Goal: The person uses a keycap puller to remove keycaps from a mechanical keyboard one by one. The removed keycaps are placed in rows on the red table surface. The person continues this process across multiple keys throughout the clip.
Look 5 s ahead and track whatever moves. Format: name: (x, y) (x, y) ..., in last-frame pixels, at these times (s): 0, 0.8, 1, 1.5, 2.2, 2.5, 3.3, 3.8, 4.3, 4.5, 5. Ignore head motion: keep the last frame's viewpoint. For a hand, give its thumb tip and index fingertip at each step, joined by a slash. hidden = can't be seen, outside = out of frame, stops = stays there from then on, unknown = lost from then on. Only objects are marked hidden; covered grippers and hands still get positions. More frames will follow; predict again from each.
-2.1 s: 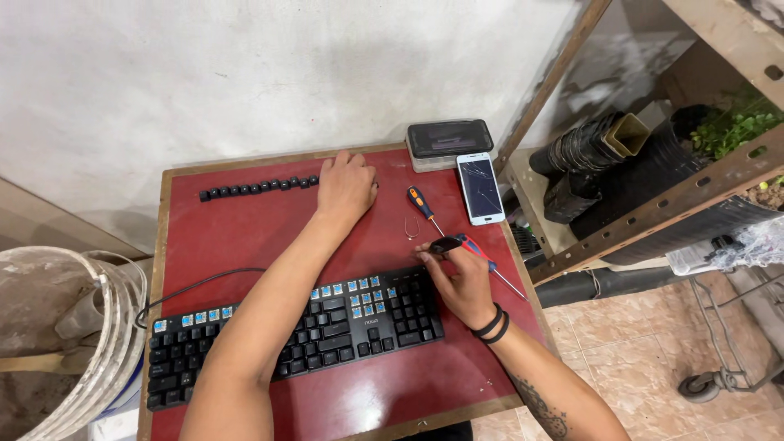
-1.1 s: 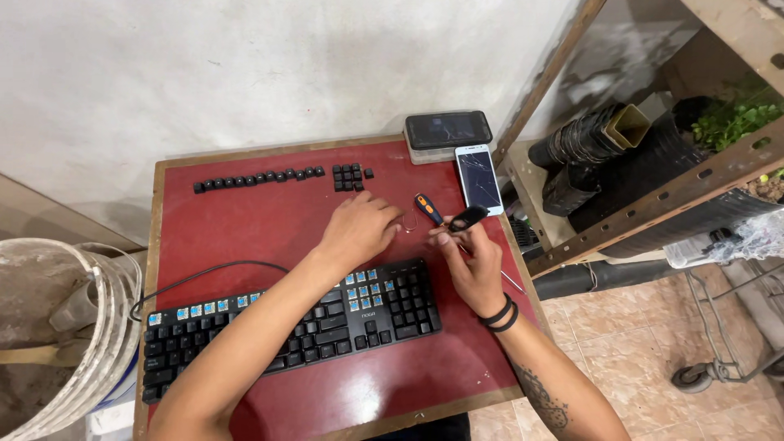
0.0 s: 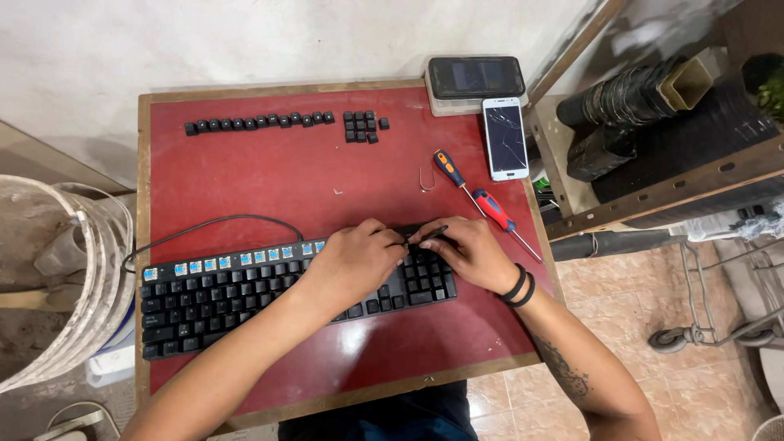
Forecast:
keycap puller with black handle: (430, 235) (451, 217) (454, 217) (472, 204) (495, 196) stops
black keycap: hidden (411, 245) (412, 244) (415, 238) (446, 217) stops
left hand: (398, 255)/(396, 255) (414, 254)/(410, 239) (416, 254)/(411, 236) (421, 240)/(428, 221) (405, 248)/(404, 233) (418, 253)/(418, 237) (415, 250)/(414, 246) stops
right hand: (418, 244)/(413, 238) (432, 229)/(431, 224) (430, 232)/(433, 227) (448, 217)/(448, 208) (473, 206)/(473, 199) stops

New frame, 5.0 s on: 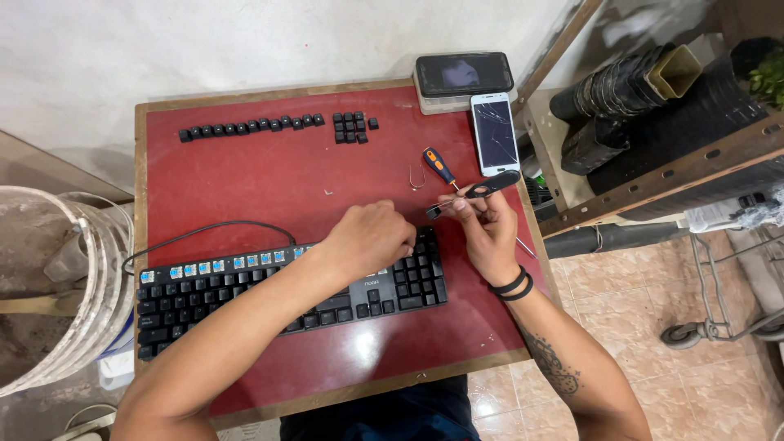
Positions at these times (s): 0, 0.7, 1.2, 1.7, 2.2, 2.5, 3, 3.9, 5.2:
keycap puller with black handle: (480, 190) (460, 205) (448, 216) (458, 209) (474, 201) (475, 202) (478, 201) (472, 189) (473, 189)
black keycap: (434, 212) (420, 221) (418, 219) (418, 220) (371, 174) (387, 157) (385, 123) hidden (387, 123)
left hand: (403, 249)/(400, 246) (412, 241)/(408, 218) (416, 231)/(408, 212) (422, 229)/(413, 215) (370, 184)/(367, 174) (385, 165)/(380, 160) (383, 130)/(380, 121) (387, 148)/(380, 122) (379, 128)/(378, 117)
right hand: (455, 201)/(456, 196) (439, 208)/(443, 202) (427, 219)/(432, 212) (435, 211)/(439, 208) (455, 203)/(456, 200) (453, 205)/(458, 200) (455, 205)/(458, 199) (453, 203)/(452, 196) (454, 203)/(452, 197)

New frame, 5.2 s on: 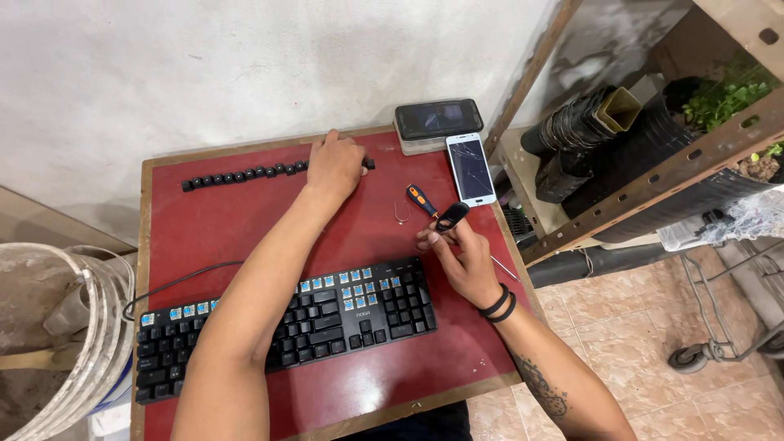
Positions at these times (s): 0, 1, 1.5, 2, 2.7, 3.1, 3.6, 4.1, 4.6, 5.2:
left hand: (363, 170)/(362, 161) (346, 183)/(345, 177) (344, 181)/(344, 176) (333, 185)/(332, 172) (327, 185)/(327, 167) (331, 184)/(332, 168) (346, 186)/(349, 177) (343, 189)/(345, 161) (349, 190)/(345, 169) (351, 187)/(344, 161)

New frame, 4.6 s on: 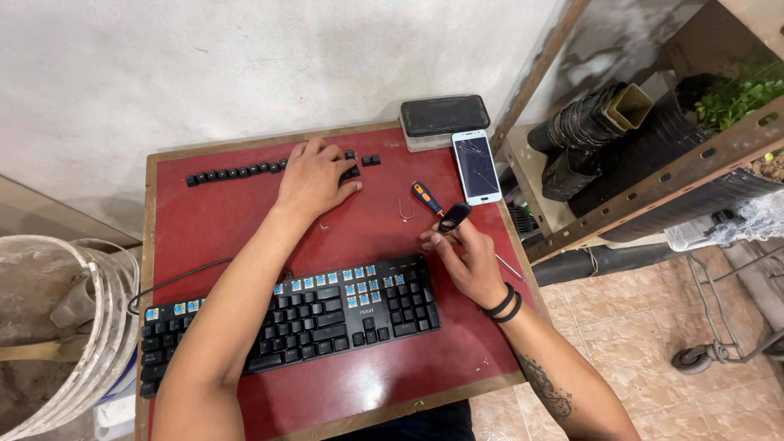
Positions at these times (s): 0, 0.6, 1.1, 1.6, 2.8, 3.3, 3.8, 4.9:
keycap puller with black handle: (451, 219) (451, 220) (450, 218) (448, 219) (416, 260) (432, 245) (427, 240) (450, 217)
black keycap: (410, 276) (410, 276) (410, 276) (410, 276) (404, 274) (404, 267) (411, 264) (386, 235)
left hand: (354, 186)/(351, 166) (356, 183)/(350, 158) (345, 185)/(338, 156) (346, 192)/(346, 162) (397, 293)/(394, 287) (399, 292)/(393, 287) (404, 274)/(404, 253) (387, 241)/(382, 236)
right hand: (434, 236)/(433, 229) (434, 236)/(432, 230) (432, 235)/(431, 228) (431, 236)/(431, 229) (409, 268)/(406, 267) (418, 259)/(413, 256) (413, 253)/(416, 244) (433, 234)/(432, 223)

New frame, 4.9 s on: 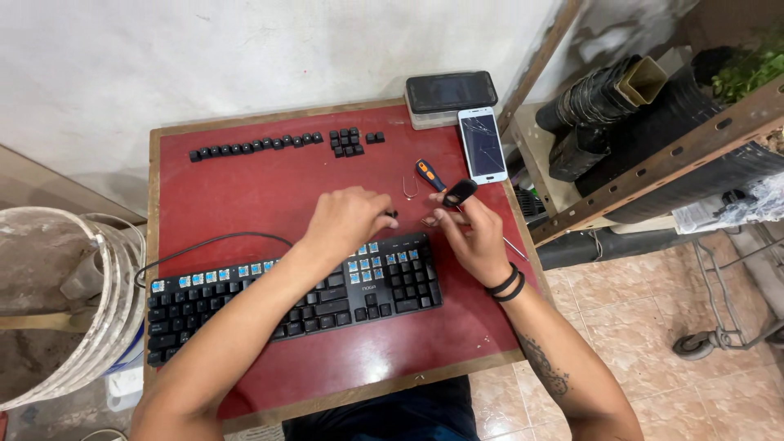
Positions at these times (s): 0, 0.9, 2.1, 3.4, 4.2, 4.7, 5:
keycap puller with black handle: (456, 196) (457, 196) (462, 193) (437, 239) (458, 215) (449, 222) (455, 218)
black keycap: (391, 214) (387, 175) hidden (389, 138) stops
left hand: (392, 221)/(387, 216) (383, 178)/(381, 176) (388, 156)/(386, 148) (400, 258)/(403, 263) (418, 259)/(414, 247) (420, 249)/(414, 237) (421, 247)/(416, 237)
right hand: (438, 213)/(437, 202) (441, 213)/(444, 201) (446, 208)/(449, 198) (426, 242)/(421, 239) (438, 228)/(436, 220) (430, 229)/(432, 225) (436, 226)/(436, 216)

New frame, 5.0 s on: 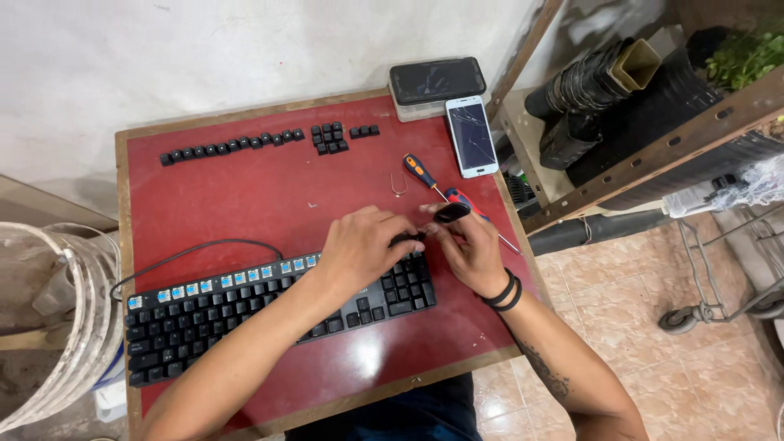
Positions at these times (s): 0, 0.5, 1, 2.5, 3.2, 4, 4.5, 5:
keycap puller with black handle: (448, 214) (466, 193) (455, 200) (460, 196) (422, 242) (392, 244) (413, 254) (436, 217)
black keycap: (418, 236) (375, 187) (378, 166) hidden (378, 132) stops
black keycap: (387, 271) (387, 271) (387, 271) (387, 271) (387, 271) (384, 267) (383, 264) (392, 246)
left hand: (415, 245)/(409, 235) (374, 198)/(371, 189) (373, 172)/(372, 168) (395, 176)/(391, 167) (376, 276)/(378, 260) (374, 279)/(377, 261) (371, 277)/(378, 258) (391, 259)/(393, 232)
right hand: (429, 223)/(429, 213) (449, 207)/(448, 195) (439, 214)/(440, 203) (444, 215)/(442, 190) (406, 251)/(398, 242) (387, 275)/(382, 271) (397, 262)/(389, 260) (412, 234)/(407, 229)

